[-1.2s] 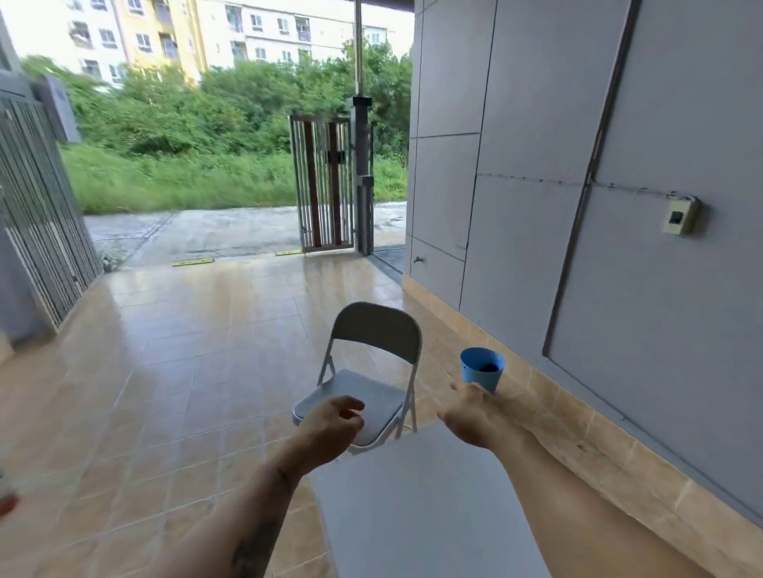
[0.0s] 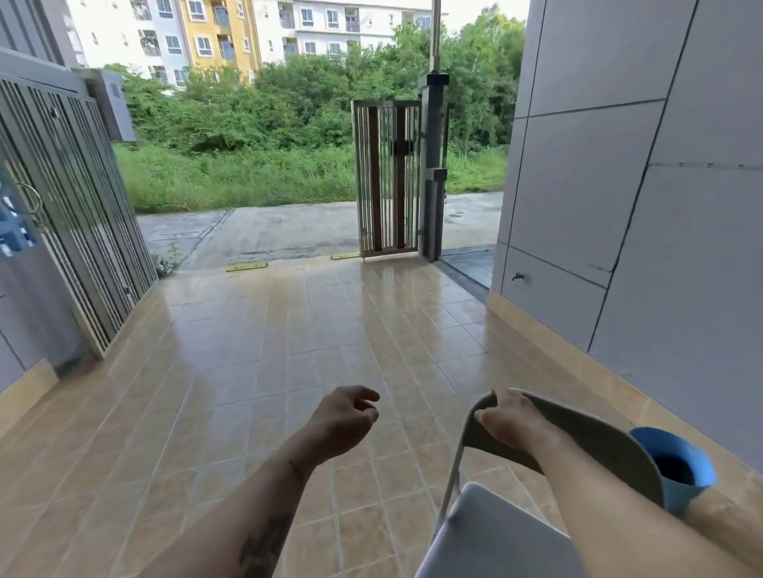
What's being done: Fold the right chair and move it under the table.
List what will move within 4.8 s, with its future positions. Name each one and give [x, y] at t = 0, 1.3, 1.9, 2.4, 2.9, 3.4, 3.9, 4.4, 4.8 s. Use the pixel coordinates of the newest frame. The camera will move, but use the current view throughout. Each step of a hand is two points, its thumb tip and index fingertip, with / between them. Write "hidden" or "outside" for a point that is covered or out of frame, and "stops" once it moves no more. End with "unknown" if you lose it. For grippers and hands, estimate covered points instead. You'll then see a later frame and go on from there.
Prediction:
grey folding chair: [525, 507] [525, 507] [532, 517] [536, 510] [581, 523] [596, 544] [615, 559] [603, 557] [598, 542]
left hand: [373, 410]/[382, 396] [519, 365]/[532, 370] [538, 389]/[556, 397] [537, 394]/[573, 400] [558, 421]/[585, 417] [573, 461]/[600, 450] [595, 489]/[625, 464] [584, 497]/[607, 473] [567, 453]/[618, 461]
right hand: [483, 414]/[487, 401] [519, 402]/[542, 415] [498, 380]/[529, 410] [495, 387]/[531, 410] [506, 421]/[551, 433] [523, 459]/[574, 471] [537, 484]/[593, 497] [527, 498]/[581, 508] [537, 498]/[576, 523]

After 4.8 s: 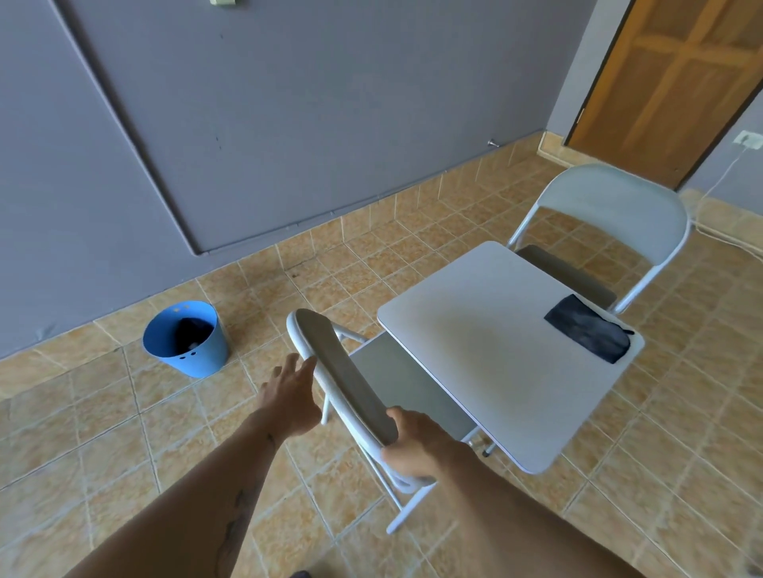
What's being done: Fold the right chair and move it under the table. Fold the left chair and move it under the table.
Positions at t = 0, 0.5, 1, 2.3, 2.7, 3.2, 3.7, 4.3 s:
grey folding chair: [376, 393] [368, 381] [359, 379] [377, 354] stops
left hand: [308, 405]/[315, 351] [333, 386]/[346, 366] [322, 382]/[339, 363] [466, 311]/[483, 315] [703, 283]/[711, 286] outside [735, 191]/[735, 189] [719, 188]/[682, 180]
right hand: [392, 447]/[390, 407] [357, 431]/[366, 425] [343, 427]/[357, 410] [521, 359]/[540, 327] outside outside outside outside/[754, 135]

